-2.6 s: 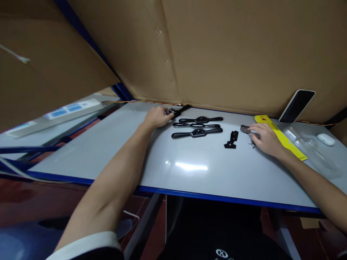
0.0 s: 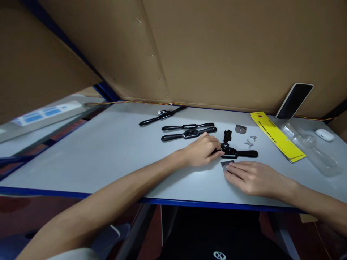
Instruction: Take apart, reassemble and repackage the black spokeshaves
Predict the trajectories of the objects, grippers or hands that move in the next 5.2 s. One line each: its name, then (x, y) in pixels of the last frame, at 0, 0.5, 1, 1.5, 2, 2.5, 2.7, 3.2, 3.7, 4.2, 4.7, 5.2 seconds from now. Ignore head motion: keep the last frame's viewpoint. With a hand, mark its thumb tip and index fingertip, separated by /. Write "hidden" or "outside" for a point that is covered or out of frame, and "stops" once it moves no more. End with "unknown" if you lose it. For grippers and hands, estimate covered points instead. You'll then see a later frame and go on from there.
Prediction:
slotted steel blade: (228, 165) (228, 167) (218, 200) (232, 147) (229, 154) stops
black cap iron: (228, 135) (228, 135) (228, 135) (228, 135) (228, 135) (228, 135) (228, 135) (228, 135) (228, 135) (228, 135) (228, 138) (236, 140)
left hand: (224, 153)/(216, 156) (222, 148)/(215, 152) (222, 149)/(215, 152) (222, 160)/(219, 156) (221, 162)/(216, 158) (225, 157)/(216, 159) (225, 156)/(216, 160) (224, 155)/(216, 160) (225, 154)/(216, 159) (224, 154)/(216, 157) (223, 155)/(215, 157) (222, 157)/(220, 154)
right hand: (235, 174)/(228, 175) (226, 188)/(225, 182) (223, 215)/(222, 217) (234, 146)/(234, 147) (232, 152)/(228, 152) (233, 152)/(226, 152) (233, 152)/(227, 152) (232, 153)/(229, 153) (248, 138)/(242, 137) (244, 140)/(234, 138) (241, 144)/(230, 143) (245, 141)/(236, 141)

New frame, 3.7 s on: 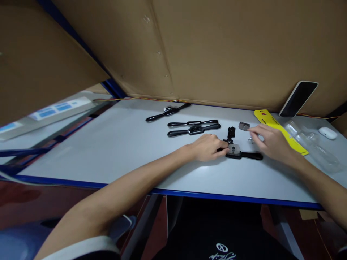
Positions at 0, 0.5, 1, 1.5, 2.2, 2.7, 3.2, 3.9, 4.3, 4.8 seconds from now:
black cap iron: (232, 131) (232, 131) (232, 135) (239, 137) (233, 149) stops
left hand: (228, 150)/(220, 155) (228, 150)/(220, 153) (227, 150)/(219, 153) (226, 153)/(223, 150) (227, 146)/(228, 146) (225, 142)/(226, 145) (231, 154)/(225, 152) (231, 153)/(227, 149) stops
right hand: (251, 134)/(245, 134) (247, 137)/(237, 134) (244, 141)/(233, 139) (248, 138)/(239, 137) (236, 148)/(233, 145) (236, 149)/(230, 149) (236, 147)/(230, 144) (246, 146)/(233, 140) (255, 138)/(252, 136) (255, 143)/(252, 143)

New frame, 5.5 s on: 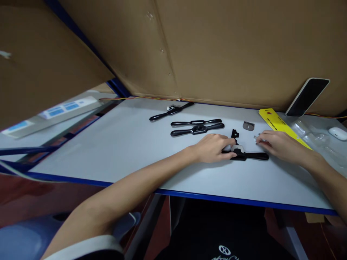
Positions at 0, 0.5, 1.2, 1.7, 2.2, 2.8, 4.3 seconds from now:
small silver thumbscrew: (256, 140) (258, 141) (249, 145) (239, 152) (237, 150) hidden (239, 152)
right hand: (260, 142)/(259, 147) (263, 143)/(256, 141) (251, 147)/(247, 148) (241, 153)/(237, 155) (242, 152)/(236, 152) (240, 155)/(232, 153) (244, 154)/(241, 153)

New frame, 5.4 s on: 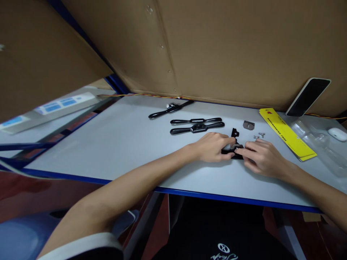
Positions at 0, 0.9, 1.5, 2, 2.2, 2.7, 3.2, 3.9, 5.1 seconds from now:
right hand: (244, 155)/(236, 153) (245, 154)/(239, 153) (244, 158)/(236, 156) (242, 154)/(236, 151) (242, 153)/(236, 150) (243, 157)/(237, 144) (240, 158)/(235, 143) (241, 155)/(236, 143) (242, 149)/(236, 146)

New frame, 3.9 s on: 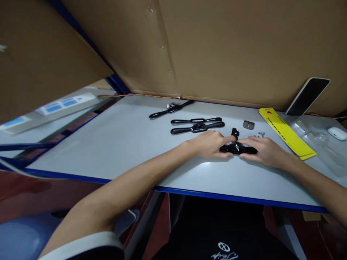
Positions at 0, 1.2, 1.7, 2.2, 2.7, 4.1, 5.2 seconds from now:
black spokeshave: (236, 149) (235, 149) (236, 149) (235, 148) (237, 148) (235, 148) (218, 121)
black cap iron: (236, 147) (235, 147) (235, 147) (234, 146) (237, 145) (234, 147) (218, 118)
small silver thumbscrew: (237, 147) (239, 146) (238, 146) (238, 146) (238, 145) hidden (217, 118)
left hand: (231, 155)/(232, 143) (232, 154)/(234, 145) (232, 153)/(236, 142) (233, 153)/(238, 142) (228, 146)/(235, 142) (232, 143)/(230, 148) (211, 117)/(211, 121)
right hand: (241, 154)/(237, 142) (242, 148)/(236, 145) (240, 149)/(240, 145) (241, 146)/(242, 148) (244, 149)/(238, 142) (241, 147)/(240, 148) (261, 128)/(259, 126)

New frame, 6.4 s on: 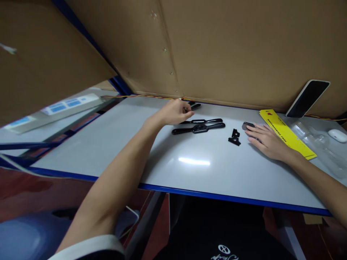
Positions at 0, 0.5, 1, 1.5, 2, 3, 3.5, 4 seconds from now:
black spokeshave: (198, 121) (198, 121) (201, 115) (202, 116) (202, 117) (234, 146) (236, 159) (235, 157)
slotted steel blade: (248, 126) (245, 134) (247, 134) (248, 134) (254, 133) (271, 128) (243, 151) (237, 157)
left hand: (193, 113)/(188, 117) (191, 125)/(190, 122) (192, 114)/(194, 116) (199, 116)/(191, 123) (200, 122)/(192, 125) (221, 148)/(214, 150) (224, 160)/(217, 161) (228, 162)/(223, 157)
right hand: (248, 139)/(243, 133) (248, 143)/(241, 144) (251, 143)/(243, 143) (255, 138)/(245, 139) (260, 136)/(249, 134) (274, 130)/(277, 135) (250, 151)/(247, 155) (238, 162)/(237, 163)

